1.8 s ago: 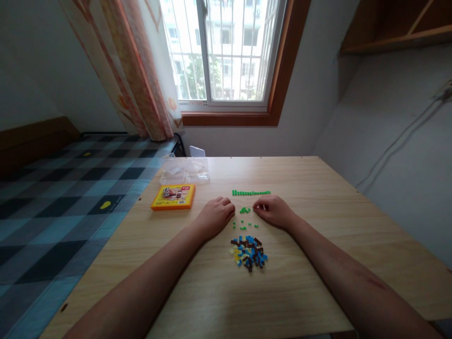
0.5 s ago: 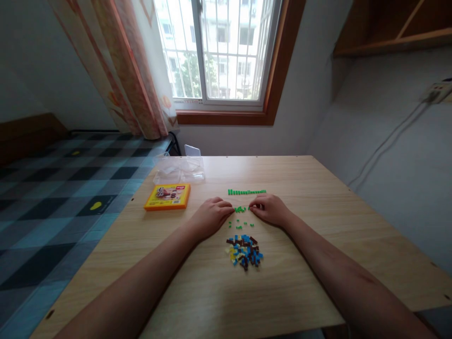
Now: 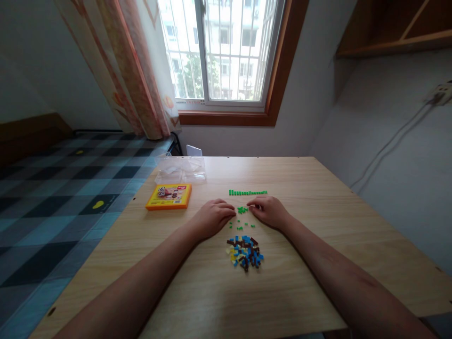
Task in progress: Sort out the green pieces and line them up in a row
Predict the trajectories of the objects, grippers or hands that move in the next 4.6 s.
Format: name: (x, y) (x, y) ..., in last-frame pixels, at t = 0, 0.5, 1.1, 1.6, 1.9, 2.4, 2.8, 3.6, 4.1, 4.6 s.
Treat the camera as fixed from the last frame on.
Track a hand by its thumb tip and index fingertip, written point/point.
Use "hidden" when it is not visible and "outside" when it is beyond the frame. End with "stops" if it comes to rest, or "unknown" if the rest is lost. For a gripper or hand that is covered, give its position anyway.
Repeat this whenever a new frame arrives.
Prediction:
small green brick: (248, 209) (247, 211) (252, 209) (274, 188) (273, 186) (268, 192) stops
left hand: (234, 217)/(240, 217) (234, 217)/(239, 216) (229, 210)/(230, 210) (227, 209)/(219, 217) (228, 204)/(221, 212) stops
right hand: (250, 208)/(247, 208) (251, 211)/(248, 212) (255, 209)/(253, 210) (274, 187)/(273, 188) (273, 186)/(272, 187) (270, 191)/(268, 193) (269, 191)/(267, 193) (258, 200)/(253, 200) (253, 207)/(248, 211) (257, 208)/(256, 210)

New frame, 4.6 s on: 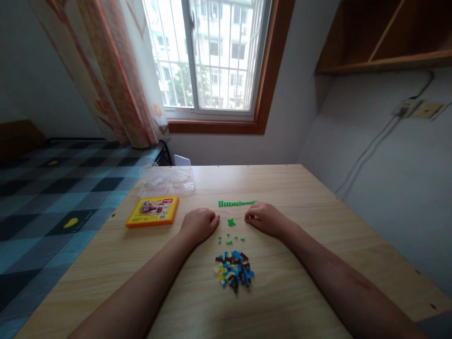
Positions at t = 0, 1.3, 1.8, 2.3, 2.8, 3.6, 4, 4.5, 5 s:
small green brick: (246, 220) (262, 202) stops
small green brick: hidden hidden hidden hidden hidden (232, 221) (241, 217) stops
left hand: (218, 216)/(212, 225) (218, 216)/(210, 226) (218, 216)/(211, 225) (218, 217)/(211, 225) (219, 217)/(212, 225) (222, 219)/(221, 222) (224, 222)/(230, 221) (221, 221)/(226, 222) (221, 217)/(224, 219)
right hand: (248, 220)/(247, 222) (264, 201)/(263, 202) (263, 202)/(262, 203) (263, 202)/(262, 202) (263, 202)/(262, 202) (241, 223)/(230, 220) (244, 217)/(239, 218) (244, 217)/(247, 219) (243, 217)/(244, 219)

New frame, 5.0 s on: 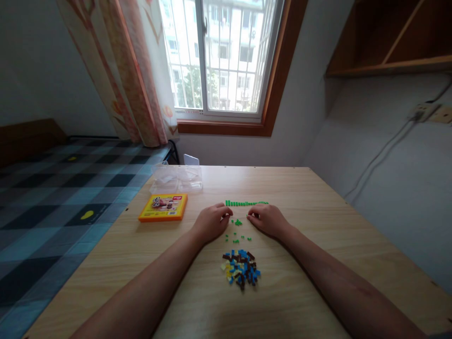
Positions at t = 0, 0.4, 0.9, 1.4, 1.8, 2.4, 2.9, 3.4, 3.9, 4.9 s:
small green brick: (248, 217) (255, 208) (273, 203) stops
small green brick: hidden hidden hidden hidden hidden hidden hidden (241, 223) (244, 220) (276, 196)
right hand: (249, 217)/(250, 218) (259, 209)/(257, 211) (275, 203)/(274, 204) (272, 202)/(271, 203) (272, 202)/(271, 203) (272, 202)/(271, 203) (272, 202)/(270, 202) (252, 218)/(247, 217) (248, 219)/(242, 221) (277, 197)/(276, 199)

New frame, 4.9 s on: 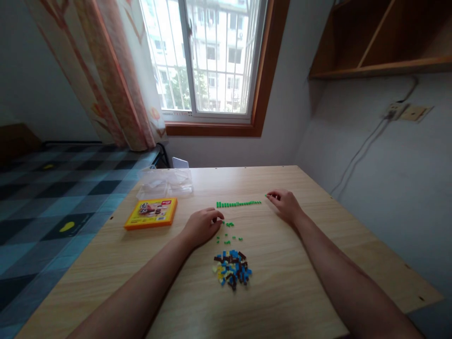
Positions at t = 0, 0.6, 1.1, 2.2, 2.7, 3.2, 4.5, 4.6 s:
small green brick: hidden hidden (233, 225) (237, 225) (239, 225) (239, 226) (264, 201) (265, 201)
right hand: (267, 197)/(266, 198) (265, 201)/(264, 202) (264, 202)/(264, 203) (239, 226)/(237, 228) (245, 220)/(236, 220) (241, 227)/(240, 227) (266, 201)/(265, 202) (266, 201)/(265, 202)

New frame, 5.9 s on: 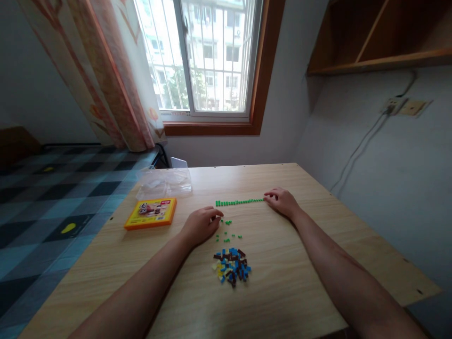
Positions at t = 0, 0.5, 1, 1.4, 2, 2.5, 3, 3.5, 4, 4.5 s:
small green brick: (230, 222) (230, 222) (238, 213) (276, 188) (268, 199) stops
right hand: (265, 198)/(264, 197) (234, 224)/(229, 223) (241, 211)/(240, 214) (276, 186)/(274, 188) (269, 198)/(268, 199) stops

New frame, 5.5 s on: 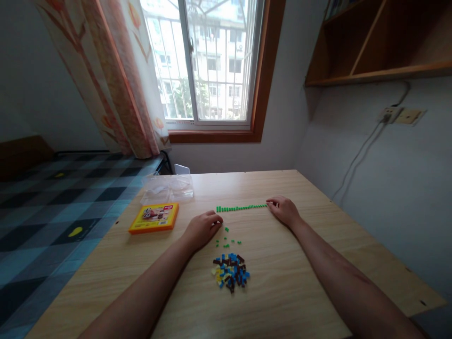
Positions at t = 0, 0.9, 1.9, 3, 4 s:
small green brick: (222, 222) (224, 223) (239, 224) (245, 225) (279, 201)
left hand: (219, 223)/(222, 225) (217, 225)/(224, 226) (220, 216)/(220, 221) (208, 224)/(214, 225) (206, 224)/(213, 226)
right hand: (268, 203)/(266, 203) (257, 213)/(253, 214) (245, 225)/(239, 225) (248, 225)/(247, 227) (280, 201)/(279, 202)

